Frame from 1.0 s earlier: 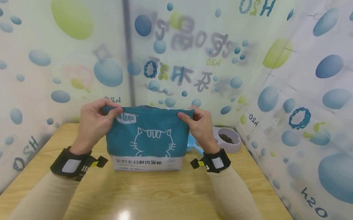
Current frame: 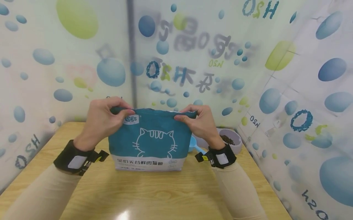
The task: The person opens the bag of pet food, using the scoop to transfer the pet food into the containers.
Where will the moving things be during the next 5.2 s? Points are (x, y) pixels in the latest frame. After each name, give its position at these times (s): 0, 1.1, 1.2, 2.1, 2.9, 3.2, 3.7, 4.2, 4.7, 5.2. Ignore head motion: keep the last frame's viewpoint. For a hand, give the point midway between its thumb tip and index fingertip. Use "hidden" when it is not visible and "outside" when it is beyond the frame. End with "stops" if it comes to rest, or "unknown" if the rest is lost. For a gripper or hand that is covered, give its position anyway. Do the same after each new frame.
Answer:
left hand: (130, 111) (141, 113) (141, 113) (151, 113) (152, 114) (151, 113) (158, 114) (158, 114) (146, 113) (145, 113)
right hand: (173, 117) (167, 116) (166, 116) (159, 116) (157, 115) (156, 114) (164, 116) (165, 116) (173, 116) (173, 117)

